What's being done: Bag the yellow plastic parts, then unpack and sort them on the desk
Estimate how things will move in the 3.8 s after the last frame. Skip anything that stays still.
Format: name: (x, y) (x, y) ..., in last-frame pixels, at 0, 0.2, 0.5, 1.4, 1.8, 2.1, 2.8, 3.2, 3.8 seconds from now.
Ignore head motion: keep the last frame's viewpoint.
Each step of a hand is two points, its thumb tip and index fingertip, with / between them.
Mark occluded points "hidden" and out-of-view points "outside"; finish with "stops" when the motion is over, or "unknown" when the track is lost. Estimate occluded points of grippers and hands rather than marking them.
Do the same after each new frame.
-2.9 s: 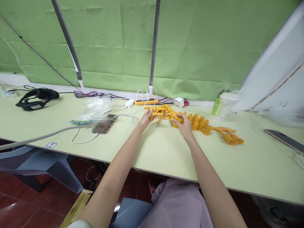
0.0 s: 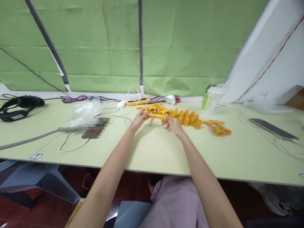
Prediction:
left hand: (149, 111)/(149, 111) (148, 111)/(148, 111) (148, 111)/(149, 111) (148, 111)/(149, 111) (148, 111)/(149, 111) (149, 112)/(150, 112) (151, 116)/(150, 111) (152, 117)/(150, 111) (153, 117)/(151, 111)
right hand: (165, 115)/(162, 120) (161, 119)/(163, 114) (164, 116)/(163, 120) (162, 118)/(164, 114) stops

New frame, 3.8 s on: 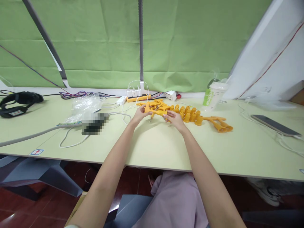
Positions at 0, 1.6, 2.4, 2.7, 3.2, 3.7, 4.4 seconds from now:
yellow forked plastic socket: (161, 112) (162, 115) (163, 115) (178, 112) (222, 120) (225, 118) (226, 121)
small yellow plastic lever: (148, 110) (150, 111) (152, 113) (165, 109) (207, 119) (211, 117) hidden
left hand: (154, 113)/(151, 107) (151, 108)/(151, 108) (157, 111)/(157, 113) (153, 108)/(154, 110) (152, 112)/(151, 114) (153, 115)/(152, 115) (142, 121)/(141, 120)
right hand: (163, 115)/(165, 111) (168, 110)/(165, 121) (159, 119)/(159, 115) (175, 115)/(176, 113) (214, 122)/(215, 123) (215, 119)/(219, 119) (210, 117)/(213, 112)

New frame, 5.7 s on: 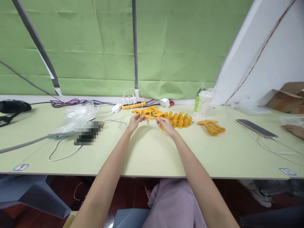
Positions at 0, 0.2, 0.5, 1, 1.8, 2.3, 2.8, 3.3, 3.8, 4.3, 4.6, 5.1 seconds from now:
yellow forked plastic socket: (161, 122) (160, 122) (157, 119) (158, 121) (158, 117) (155, 118) stops
right hand: (158, 117)/(158, 123) (158, 127)/(156, 120) (162, 128)/(156, 117) (158, 123)/(155, 119) (157, 119)/(160, 116) (158, 119)/(158, 120) unknown

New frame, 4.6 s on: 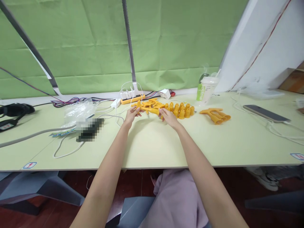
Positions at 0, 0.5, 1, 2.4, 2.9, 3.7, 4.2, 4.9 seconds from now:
yellow forked plastic socket: (155, 111) (154, 110) (156, 112) (155, 113) (155, 113) (156, 113) (157, 112) (192, 104)
small yellow plastic lever: (139, 106) (139, 105) (140, 107) (142, 109) (141, 109) (142, 108) (142, 107) (182, 99)
right hand: (158, 110)/(158, 114) (156, 113)/(157, 113) (159, 108)/(161, 119) (158, 109)/(159, 120) (158, 109)/(159, 120) (159, 108)/(161, 119) (166, 103)/(162, 114) (183, 105)/(185, 107)

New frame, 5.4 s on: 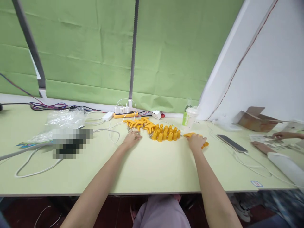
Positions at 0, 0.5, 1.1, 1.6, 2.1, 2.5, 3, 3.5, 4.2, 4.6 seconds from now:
yellow forked plastic socket: hidden (170, 133) (169, 130) (146, 134) (152, 133) (152, 134) (151, 132) stops
small yellow plastic lever: hidden hidden (128, 128) (136, 128) (136, 127) (135, 130) stops
left hand: (139, 138)/(142, 138) (136, 137)/(135, 137) (127, 125)/(128, 128) (143, 129)/(140, 131) (138, 129)/(136, 121) (137, 126)/(135, 128) stops
right hand: (189, 137)/(192, 139) (161, 136)/(161, 133) (168, 129)/(167, 126) (140, 133)/(140, 128) (147, 131)/(147, 133) (150, 137)/(149, 133) (156, 142)/(149, 133) (157, 141)/(150, 134) (149, 134)/(149, 131) (150, 135)/(152, 129)

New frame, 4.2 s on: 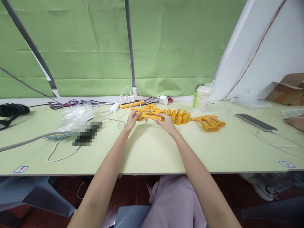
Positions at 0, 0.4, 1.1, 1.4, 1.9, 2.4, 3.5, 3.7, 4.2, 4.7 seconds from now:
right hand: (155, 119)/(155, 117) (157, 121)/(158, 115) (155, 118)/(157, 113) (154, 118)/(156, 116) (155, 117)/(155, 118) (158, 114)/(158, 117) (155, 117)/(156, 121) (157, 114)/(158, 124) (160, 112)/(158, 120) (154, 117)/(154, 119)

